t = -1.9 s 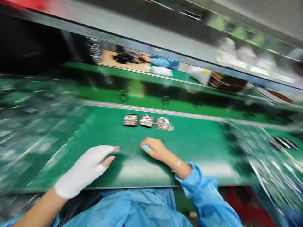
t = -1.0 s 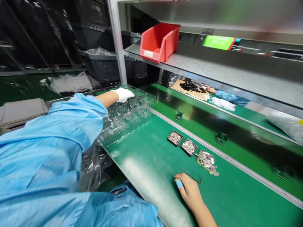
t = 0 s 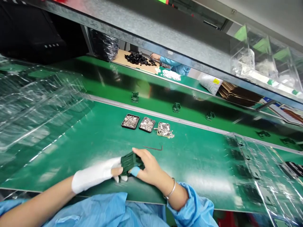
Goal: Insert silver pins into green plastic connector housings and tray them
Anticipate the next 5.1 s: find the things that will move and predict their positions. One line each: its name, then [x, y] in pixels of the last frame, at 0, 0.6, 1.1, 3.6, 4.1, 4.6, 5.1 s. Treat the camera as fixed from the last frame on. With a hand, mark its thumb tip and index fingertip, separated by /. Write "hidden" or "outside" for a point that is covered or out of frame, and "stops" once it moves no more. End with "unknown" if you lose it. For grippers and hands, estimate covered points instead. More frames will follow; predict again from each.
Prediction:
green plastic connector housing: [131, 162] [132, 151] stops
green plastic connector housing: [135, 97] [138, 97] [137, 98] [152, 103] stops
left hand: [125, 174]/[133, 168] [136, 102]/[140, 97] [133, 98]/[137, 95] unknown
right hand: [130, 171]/[131, 150] [144, 151]/[143, 136] [147, 147]/[145, 136] [147, 144]/[146, 137] [131, 143]/[131, 138] [133, 149]/[131, 145] [136, 147]/[132, 144]

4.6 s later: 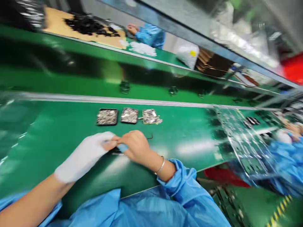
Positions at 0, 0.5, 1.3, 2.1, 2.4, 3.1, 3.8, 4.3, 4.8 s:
green plastic connector housing: [118, 151] [117, 150] [114, 147] [113, 147] [115, 148] [113, 149] [114, 149] [113, 147] [114, 146]
right hand: [119, 148]/[115, 144] [121, 145]/[115, 144] [129, 139]/[128, 140] [130, 139]/[129, 140] [130, 138]/[129, 140] [123, 144]/[121, 146] [125, 144]/[122, 145] [123, 145]/[120, 144] [124, 143]/[120, 141]

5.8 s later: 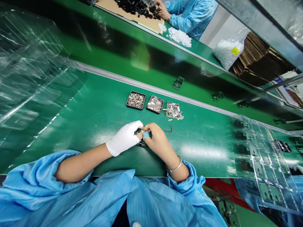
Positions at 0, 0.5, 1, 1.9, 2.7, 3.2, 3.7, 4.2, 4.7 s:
left hand: [142, 132]/[142, 131] [140, 124]/[140, 124] [138, 119]/[136, 125] [139, 121]/[138, 126] [143, 128]/[138, 133] [141, 145]/[144, 128] [138, 137]/[141, 127] [137, 133]/[140, 130] [135, 132]/[136, 134]
right hand: [149, 137]/[144, 132] [159, 111]/[155, 110] [163, 107]/[157, 103] [162, 104]/[161, 102] [140, 129]/[142, 130] [151, 127]/[152, 128] [148, 131]/[143, 131] [148, 134]/[141, 133] [145, 137]/[139, 134]

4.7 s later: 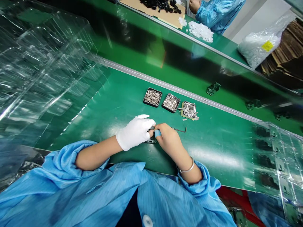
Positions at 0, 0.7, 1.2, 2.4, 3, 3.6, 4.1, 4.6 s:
green plastic connector housing: [151, 135] [153, 130] [152, 131] [157, 126] [154, 129] [155, 133] [155, 133] [151, 132]
thin L-shaped hex key: [178, 131] [170, 127] [164, 127] hidden [182, 131] stops
left hand: [150, 128]/[151, 131] [149, 137]/[154, 122] [147, 137]/[152, 124] [154, 136]/[155, 118] [150, 135]/[155, 120] [157, 128]/[152, 132] [154, 125]/[151, 129] [151, 126]/[156, 125]
right hand: [160, 135]/[154, 131] [175, 130]/[171, 128] [169, 136]/[162, 133] [167, 129]/[166, 129] [187, 123]/[183, 121] [159, 128]/[155, 125] stops

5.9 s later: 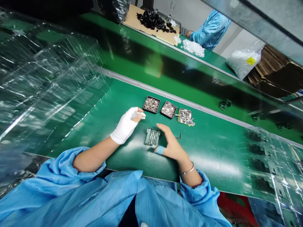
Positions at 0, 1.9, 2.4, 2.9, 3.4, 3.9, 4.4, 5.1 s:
green plastic connector housing: hidden hidden hidden [111, 37] [166, 138] [153, 144] stops
right hand: [156, 145]/[157, 128] [163, 142]/[160, 136] [166, 137]/[162, 135] [165, 136]/[163, 125] [164, 142]/[165, 126] [169, 135]/[167, 126] [173, 130]/[169, 126] [163, 129]/[158, 126]

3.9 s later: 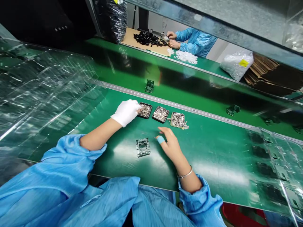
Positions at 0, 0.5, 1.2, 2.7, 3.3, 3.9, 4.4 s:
green plastic connector housing: [143, 147] [143, 147] [143, 147] [142, 142] [140, 138] [142, 140] [143, 137]
left hand: [139, 110]/[138, 112] [141, 109]/[140, 112] [147, 127]/[144, 131] [142, 145]/[145, 135] [142, 137]/[145, 134] [141, 140]/[144, 134] [144, 140]/[144, 129]
right hand: [158, 137]/[157, 129] [163, 133]/[160, 129] [151, 131]/[145, 129] [150, 141]/[146, 139] [146, 140]/[144, 138] [149, 141]/[145, 138] [165, 117]/[161, 116]

